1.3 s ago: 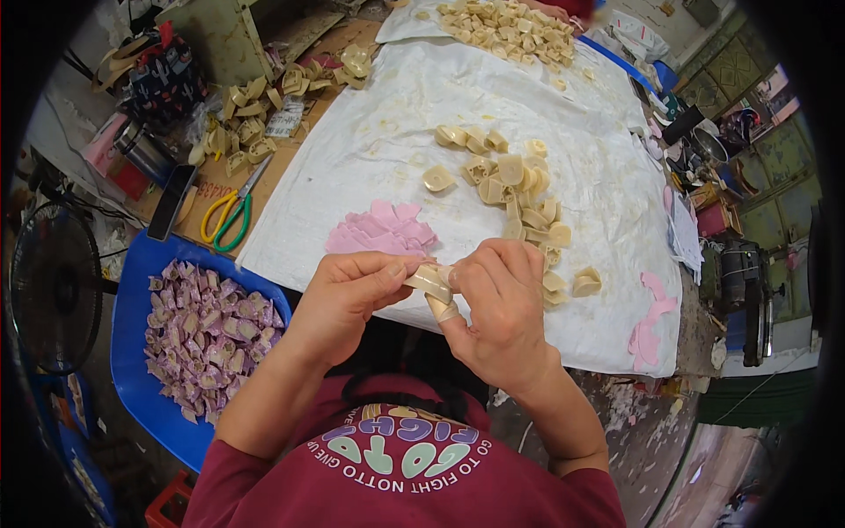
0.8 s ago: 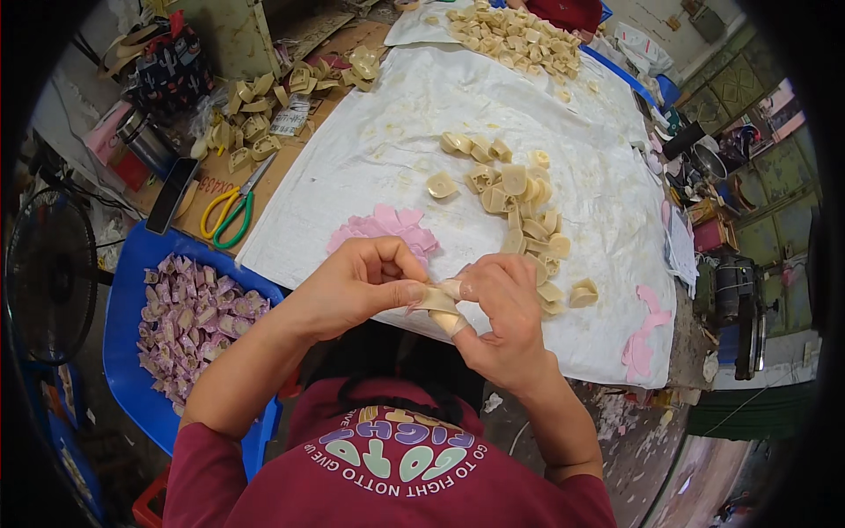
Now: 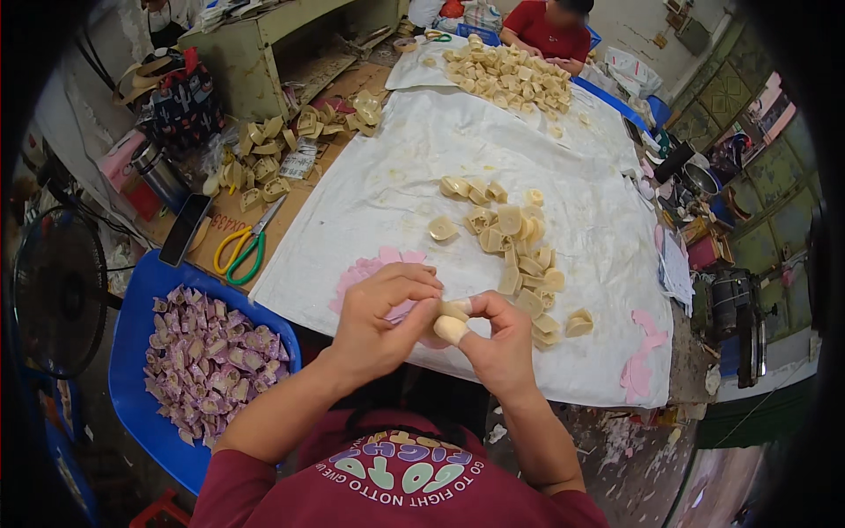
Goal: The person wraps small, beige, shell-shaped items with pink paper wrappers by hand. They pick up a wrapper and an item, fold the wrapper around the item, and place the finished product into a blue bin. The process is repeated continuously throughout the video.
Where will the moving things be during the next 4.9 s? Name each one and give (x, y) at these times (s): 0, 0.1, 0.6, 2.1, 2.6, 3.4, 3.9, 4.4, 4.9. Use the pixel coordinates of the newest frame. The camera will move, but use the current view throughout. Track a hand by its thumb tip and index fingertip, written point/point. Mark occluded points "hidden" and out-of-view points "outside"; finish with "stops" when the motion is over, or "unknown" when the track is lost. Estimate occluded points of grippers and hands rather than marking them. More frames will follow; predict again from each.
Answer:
beige shell-shaped item with pink wrapper: (445, 319) (449, 320) (438, 312) (437, 325) (441, 321) (435, 336) (432, 326) (428, 311) (416, 315)
left hand: (434, 307)/(441, 299) (439, 308)/(443, 301) (423, 322)/(424, 309) (430, 335)/(432, 328) (433, 326)/(432, 319) (435, 331)/(425, 322) (434, 326)/(426, 320) (405, 296)/(447, 289) (399, 285)/(414, 248)
right hand: (446, 326)/(455, 313) (451, 325)/(460, 312) (451, 338)/(470, 295) (450, 341)/(450, 314) (435, 331)/(446, 310) (453, 323)/(441, 316) (447, 327)/(442, 316) (444, 330)/(445, 307) (432, 308)/(416, 273)

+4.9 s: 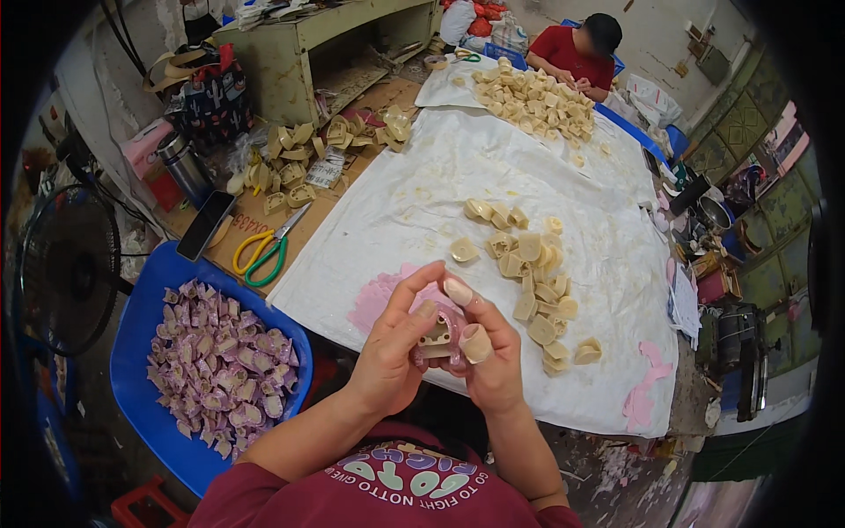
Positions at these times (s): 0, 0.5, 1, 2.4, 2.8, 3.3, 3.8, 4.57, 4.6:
beige shell-shaped item with pink wrapper: (438, 334) (429, 317) (428, 306) (446, 313) (440, 335) (448, 353) (451, 350) (442, 315) (443, 315)
left hand: (426, 304)/(440, 269) (425, 300)/(426, 261) (443, 294)/(439, 253) (430, 317)/(446, 268) (441, 364)/(438, 276) (424, 364)/(476, 319) (421, 356)/(454, 323) (445, 333)/(431, 298) (446, 332)/(429, 298)
right hand: (454, 329)/(441, 294) (446, 306)/(433, 280) (454, 301)/(440, 279) (446, 337)/(456, 290) (461, 331)/(448, 306) (463, 332)/(449, 327) (466, 340)/(459, 327) (470, 301)/(450, 296) (471, 301)/(448, 296)

